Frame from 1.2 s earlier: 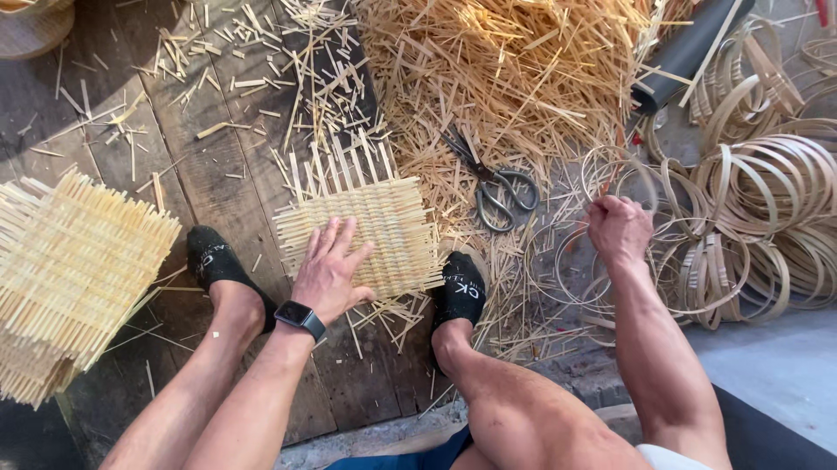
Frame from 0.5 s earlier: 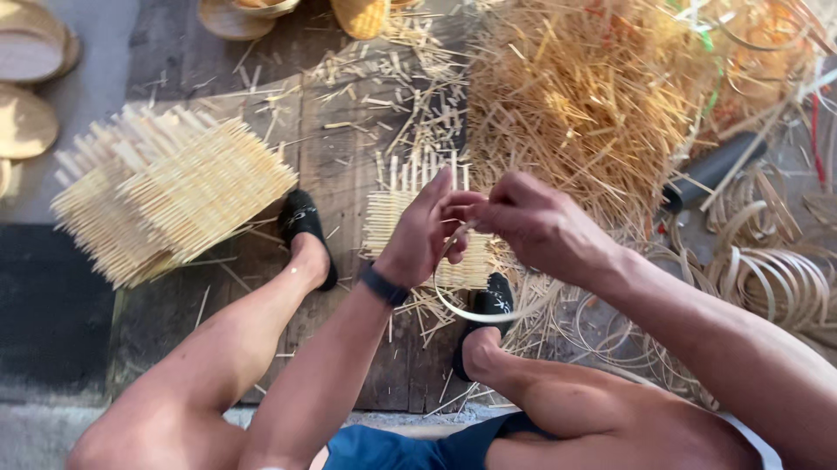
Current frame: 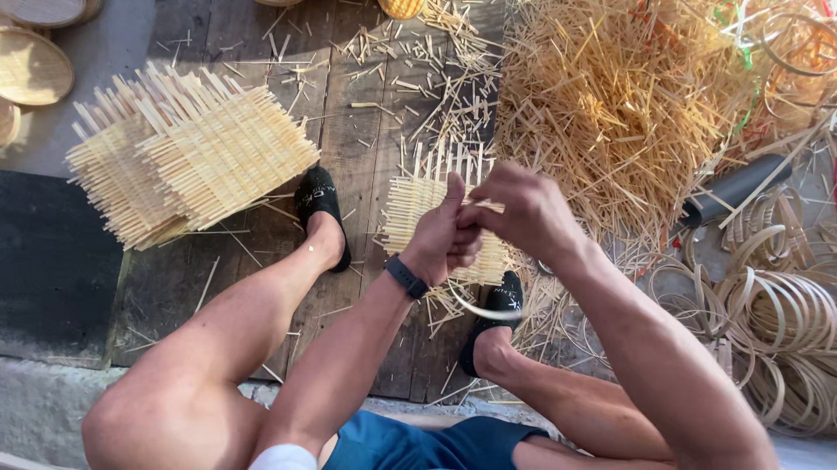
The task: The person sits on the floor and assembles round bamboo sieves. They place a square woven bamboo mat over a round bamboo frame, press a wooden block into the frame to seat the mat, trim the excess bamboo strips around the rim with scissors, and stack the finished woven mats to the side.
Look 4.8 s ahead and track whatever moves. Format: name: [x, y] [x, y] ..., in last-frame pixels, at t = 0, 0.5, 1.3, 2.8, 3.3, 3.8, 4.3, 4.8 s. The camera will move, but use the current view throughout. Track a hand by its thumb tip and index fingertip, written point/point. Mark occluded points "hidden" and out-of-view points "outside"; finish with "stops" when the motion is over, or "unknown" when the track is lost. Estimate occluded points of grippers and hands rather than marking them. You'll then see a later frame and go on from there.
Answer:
thin bamboo ring: [487, 268] [459, 236] [476, 248] [454, 232] [446, 226] [444, 237] stops
left hand: [450, 175]/[454, 226] [432, 180]/[435, 203] [457, 191]/[475, 204] [412, 188]/[420, 212] [393, 178]/[410, 200] [400, 194]/[404, 217] [407, 212]/[402, 206] [405, 229]/[399, 223]
right hand: [468, 207]/[477, 197] [509, 185]/[500, 209] [496, 195]/[480, 218] [504, 187]/[494, 210] [503, 191]/[481, 207] [492, 197]/[491, 223] [486, 226]/[490, 220] [480, 233]/[487, 225]

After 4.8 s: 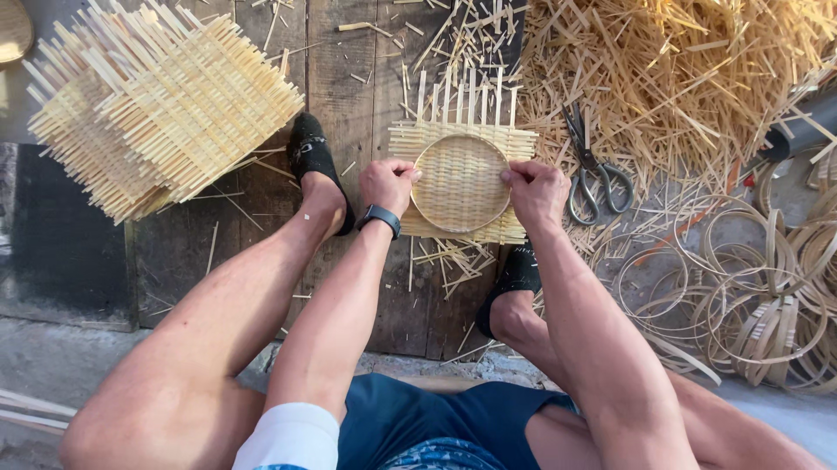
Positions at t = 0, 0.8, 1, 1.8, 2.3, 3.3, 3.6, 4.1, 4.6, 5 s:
thin bamboo ring: [460, 183] [468, 184] [467, 186] [472, 197] [466, 198] [446, 187] [448, 185] [449, 195] [456, 192] [461, 189]
square woven bamboo mat: [460, 180] [460, 180] [460, 180] [471, 171] [463, 177] [461, 192] [466, 179] [473, 188] [489, 184] [480, 178]
large metal scissors: [587, 162] [587, 162] [587, 162] [587, 162] [587, 162] [577, 164] [570, 182] [588, 213] [599, 180] [554, 221]
round wooden press block: hidden hidden hidden hidden hidden [447, 184] [449, 184] [452, 195] [458, 192] [463, 189]
left hand: [418, 171]/[411, 164] [424, 178]/[415, 170] [422, 181]/[416, 175] [464, 150]/[463, 149] [463, 144]/[454, 152] [421, 214]/[428, 213] [475, 221]/[436, 151] [468, 223]/[449, 161] [470, 225]/[452, 157] [472, 232]/[479, 160]
right hand: [505, 173]/[514, 163] [511, 169]/[518, 163] [511, 172]/[519, 165] [438, 252]/[439, 192] [471, 148]/[471, 143] [580, 212]/[601, 192] [574, 224]/[591, 203] [577, 217]/[579, 214] [590, 177]/[596, 184] [548, 238]/[575, 226]

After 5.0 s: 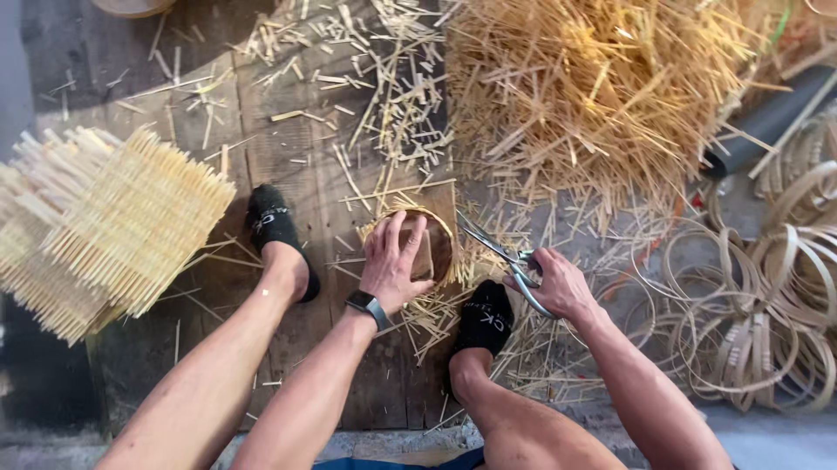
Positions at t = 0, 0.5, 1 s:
large metal scissors: [513, 260] [482, 243] [463, 232]
left hand: [430, 286]/[421, 220] [430, 280]/[398, 230] [419, 285]/[424, 229]
right hand: [505, 282]/[532, 264] [497, 252]/[515, 238] [484, 246]/[503, 227]

